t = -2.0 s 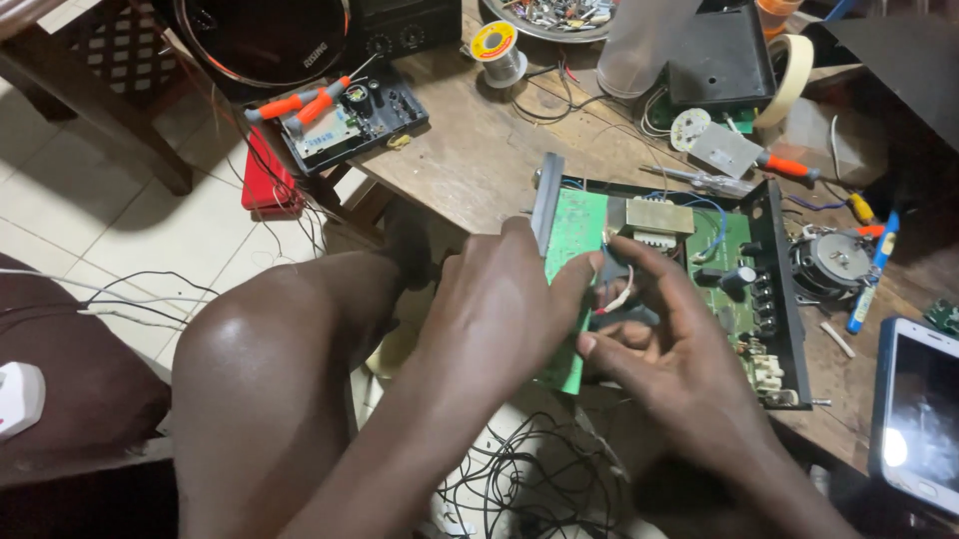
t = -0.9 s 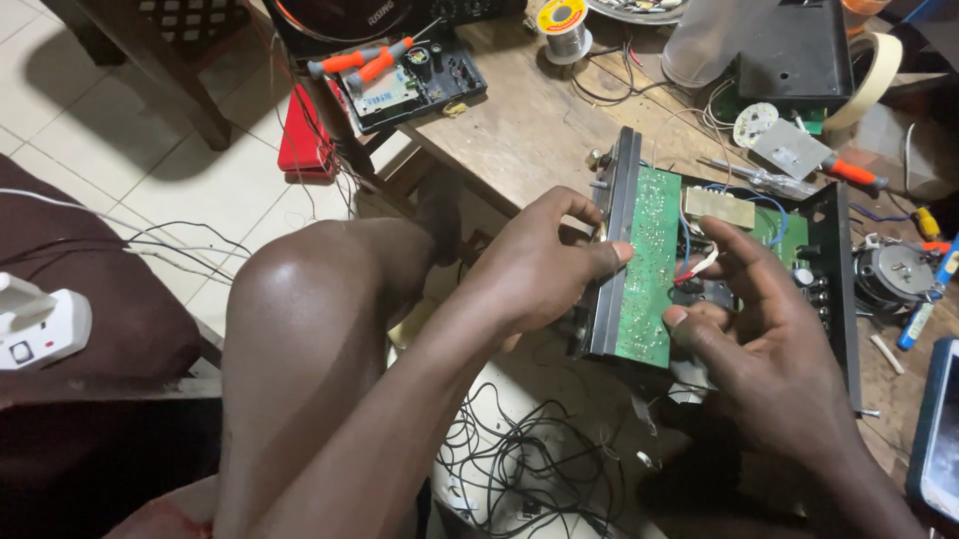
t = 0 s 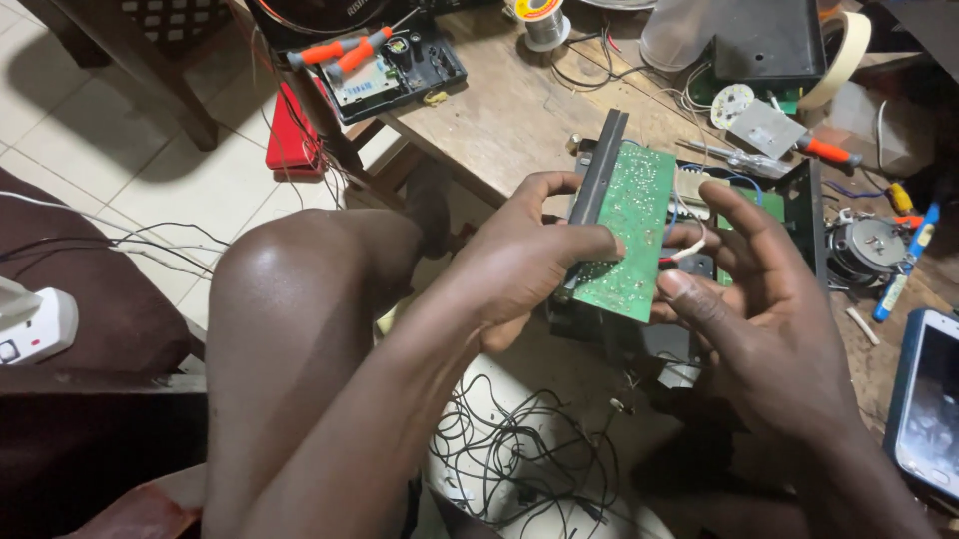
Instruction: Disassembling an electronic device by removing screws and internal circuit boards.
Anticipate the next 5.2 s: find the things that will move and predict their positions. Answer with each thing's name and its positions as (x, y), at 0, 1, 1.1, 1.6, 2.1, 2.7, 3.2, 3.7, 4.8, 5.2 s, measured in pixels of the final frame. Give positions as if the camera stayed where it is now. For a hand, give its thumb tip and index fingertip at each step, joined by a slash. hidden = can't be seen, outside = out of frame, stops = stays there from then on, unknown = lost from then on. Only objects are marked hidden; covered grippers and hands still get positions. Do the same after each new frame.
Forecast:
green circuit board with black front panel: (625, 225) (615, 201) (616, 200) (594, 183) (597, 193) (612, 205) (613, 207) (611, 212) (598, 202) (601, 200)
grey ribbon cable: (623, 383) (610, 360) (611, 363) (683, 351) (647, 345) stops
blue wire: hidden hidden hidden hidden hidden hidden (691, 110) (732, 118) (686, 128) (705, 130)
left hand: (616, 246)/(592, 184) (609, 207)/(605, 181) (611, 206)/(605, 182) (586, 193)/(600, 178) (591, 204)/(599, 173) (600, 219)/(603, 172) (602, 226)/(609, 168) (591, 231)/(585, 160) (588, 224)/(572, 161) (585, 224)/(576, 156)
right hand: (669, 287)/(702, 186) (580, 462)/(553, 390) (580, 459)/(587, 434) (762, 370)/(747, 341) (791, 289)/(789, 264) (710, 241)/(708, 230) (677, 217)/(702, 194) (801, 137)/(826, 112) (660, 169)/(681, 103) (694, 175)/(689, 153)

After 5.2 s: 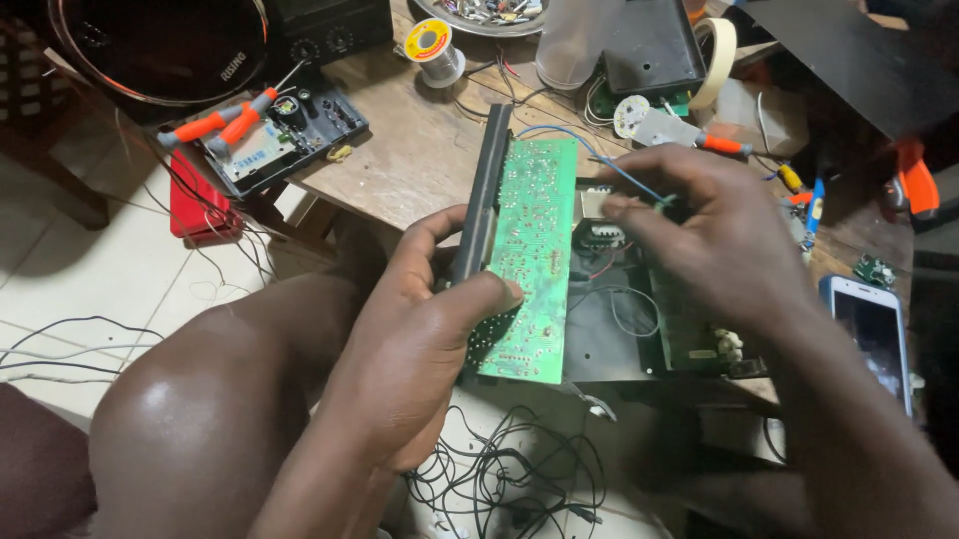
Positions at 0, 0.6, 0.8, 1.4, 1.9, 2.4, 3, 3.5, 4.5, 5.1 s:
green circuit board with black front panel: (521, 255) (533, 262) (530, 261) (511, 254) (513, 258) (529, 264) (542, 271) (560, 249) (562, 232) (570, 234)
blue wire: (607, 162) (631, 181) (612, 172) (585, 234) (593, 229) (635, 211) (653, 211) (652, 205) (625, 284) (625, 284)
thin dark grey wire: (635, 311) (635, 311) (635, 311) (635, 311) (626, 316) (618, 321) (613, 309) (744, 206) (607, 303) (586, 306)
left hand: (510, 288)/(488, 210) (523, 294)/(499, 213) (521, 296)/(498, 212) (496, 290)/(476, 201) (495, 294)/(473, 203) (499, 306)/(491, 213) (526, 301)/(496, 220) (539, 287)/(520, 207) (552, 282)/(512, 204) (563, 288)/(516, 208)
right hand: (606, 208)/(597, 184) (646, 211)/(657, 160) (637, 258)/(639, 241) (650, 302)/(632, 314) (655, 307)/(649, 299) (674, 264)/(679, 248) (725, 258)/(727, 240) (754, 234)/(743, 231) (620, 334)/(622, 319) (609, 341)/(607, 317)

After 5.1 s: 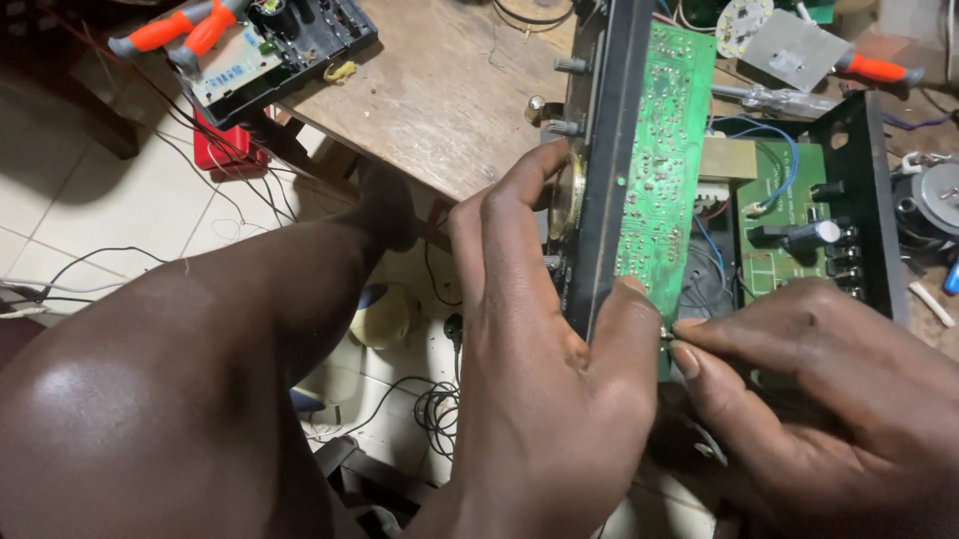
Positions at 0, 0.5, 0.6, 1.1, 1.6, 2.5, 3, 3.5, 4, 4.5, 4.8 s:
green circuit board with black front panel: (647, 195) (638, 211) (634, 215) (628, 227) (627, 233) stops
thin dark grey wire: (671, 335) (687, 331) (683, 330) (684, 337) (685, 346) (675, 347) (780, 296) (820, 273) (694, 335) (676, 342) (675, 342)
left hand: (625, 283)/(561, 147) (614, 280)/(559, 160) (614, 282)/(561, 163) (609, 287)/(553, 187) (606, 303)/(565, 189) (635, 313)/(556, 177) (641, 313)/(562, 171) (644, 317)/(571, 172) (646, 313)/(563, 175) (647, 321)/(568, 173) (650, 336)/(567, 174)
right hand: (684, 359)/(685, 321) (710, 336)/(705, 313) (714, 341)/(692, 322) (713, 335)/(706, 322) (706, 359)/(696, 340) (696, 349)/(688, 338) (809, 286)/(778, 307) (851, 264)/(813, 288) (710, 336)/(705, 339) (698, 337)/(695, 339) (695, 335)/(695, 339)

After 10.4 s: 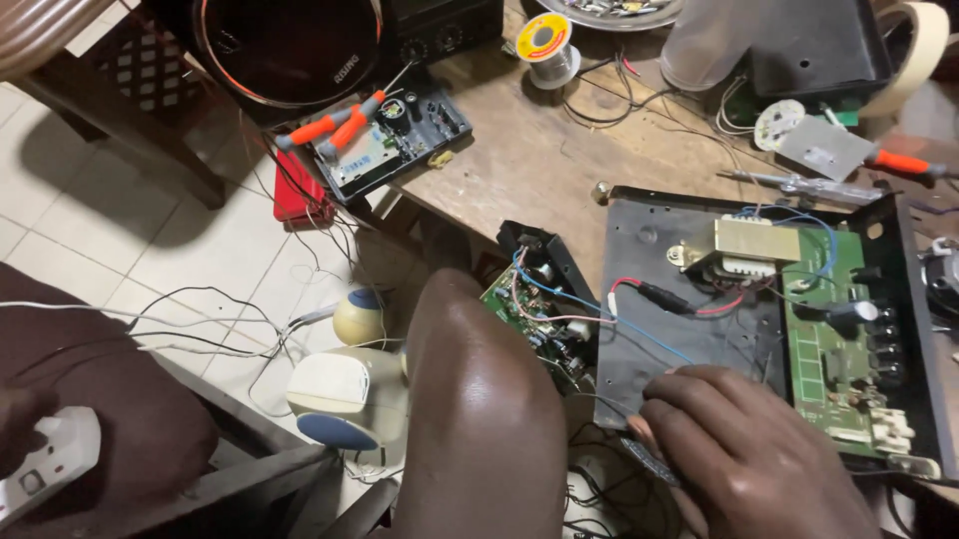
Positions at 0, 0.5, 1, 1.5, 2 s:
green circuit board with black front panel: (539, 307) (539, 307) (553, 319) (532, 301) (563, 264)
grey ribbon cable: (647, 458) (651, 475) (657, 469) (678, 459) (784, 431)
blue wire: (614, 319) (615, 331) (613, 329) (609, 287) (623, 173)
thin dark grey wire: (602, 400) (611, 419) (626, 418) (629, 392) (674, 332)
right hand: (639, 432)/(645, 410) (646, 452)/(646, 424) (641, 435)/(664, 425) (683, 423)/(676, 417) (805, 399)/(767, 390)

